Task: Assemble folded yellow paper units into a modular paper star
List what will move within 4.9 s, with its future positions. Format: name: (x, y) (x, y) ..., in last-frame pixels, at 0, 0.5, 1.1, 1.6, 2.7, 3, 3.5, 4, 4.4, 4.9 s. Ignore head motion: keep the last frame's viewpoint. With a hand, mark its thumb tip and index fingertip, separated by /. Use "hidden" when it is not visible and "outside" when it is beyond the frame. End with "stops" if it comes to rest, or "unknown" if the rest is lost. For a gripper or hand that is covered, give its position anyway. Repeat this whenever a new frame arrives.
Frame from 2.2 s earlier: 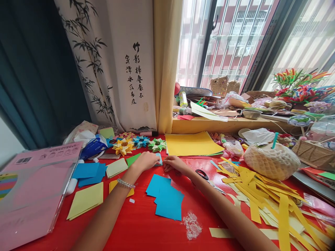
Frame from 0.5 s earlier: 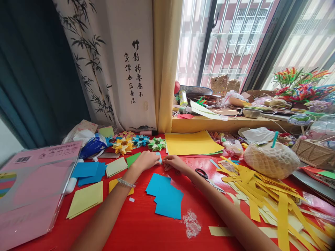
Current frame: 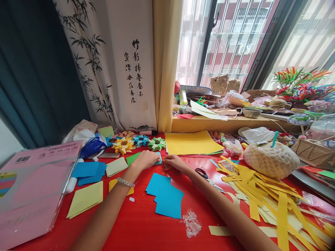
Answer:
stack of light blue paper squares: (159, 158) (159, 158) (159, 159) (159, 158) (158, 159) (159, 147) (170, 174) (172, 177) stops
left hand: (159, 160)/(157, 161) (159, 161)/(157, 161) (159, 162)/(158, 161) (160, 162)/(157, 161) (153, 156)/(159, 153) (157, 144)/(157, 140) (162, 168)/(165, 168) (164, 173)/(166, 173) (162, 171)/(162, 165) (163, 173)/(158, 161)
right hand: (163, 161)/(163, 164) (163, 161)/(163, 164) (163, 161)/(163, 164) (163, 161)/(163, 164) (163, 161)/(163, 163) (169, 150)/(166, 151) (172, 174)/(169, 174) (174, 178)/(173, 183) (174, 178)/(173, 182) (175, 178)/(170, 180)

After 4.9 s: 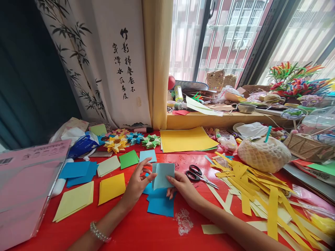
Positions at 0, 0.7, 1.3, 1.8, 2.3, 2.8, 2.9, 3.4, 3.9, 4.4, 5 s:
stack of light blue paper squares: (163, 175) (162, 174) (165, 171) (164, 173) (163, 177) (165, 169) (169, 165) (163, 174) (162, 176) (163, 173) (164, 176)
left hand: (155, 172)/(151, 159) (151, 170)/(151, 170) (151, 169)/(153, 163) (154, 170)/(154, 174) (154, 172)/(158, 175) (146, 167)/(146, 171) (146, 167)/(145, 172) (152, 169)/(154, 173) (152, 170)/(156, 173) (147, 166)/(150, 169) (152, 168)/(153, 176)
right hand: (168, 176)/(163, 178) (169, 174)/(164, 176) (172, 171)/(171, 178) (170, 173)/(170, 180) (169, 175)/(167, 180) (172, 170)/(172, 177) (175, 168)/(174, 174) (169, 172)/(170, 180) (170, 172)/(171, 181) (172, 171)/(170, 174) (172, 171)/(171, 178)

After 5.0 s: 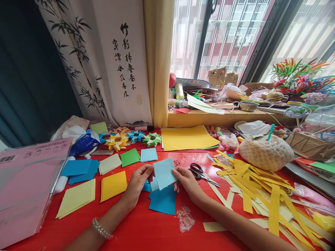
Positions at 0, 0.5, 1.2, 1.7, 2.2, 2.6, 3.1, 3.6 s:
stack of light blue paper squares: (165, 174) (162, 181) (163, 181) (162, 175) (162, 175) (167, 171) (166, 173) (168, 176)
bright blue paper squares: (162, 199) (162, 199) (161, 209) (168, 184) (171, 171) (159, 166) hidden hidden
left hand: (153, 166)/(155, 174) (157, 174)/(155, 168) (166, 184)/(164, 173) (156, 171)/(154, 162) (161, 179)/(154, 160) (157, 174)/(154, 159) (156, 178)/(156, 163) (159, 178)/(159, 160)
right hand: (174, 169)/(172, 176) (167, 184)/(167, 169) (163, 191)/(170, 163) (170, 179)/(166, 179) (170, 185)/(167, 167) (173, 175)/(170, 164) (173, 174)/(168, 170) (175, 177)/(172, 161)

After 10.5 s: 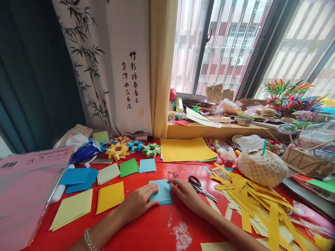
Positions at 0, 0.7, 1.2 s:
stack of light blue paper squares: (161, 191) (157, 185) (157, 185)
single light blue paper square: (161, 190) (167, 197) (164, 196)
left hand: (158, 203)/(160, 193) (155, 208)/(163, 204) (158, 193)/(157, 199)
right hand: (171, 187)/(168, 185) (170, 192)/(166, 195) (170, 192)/(163, 188)

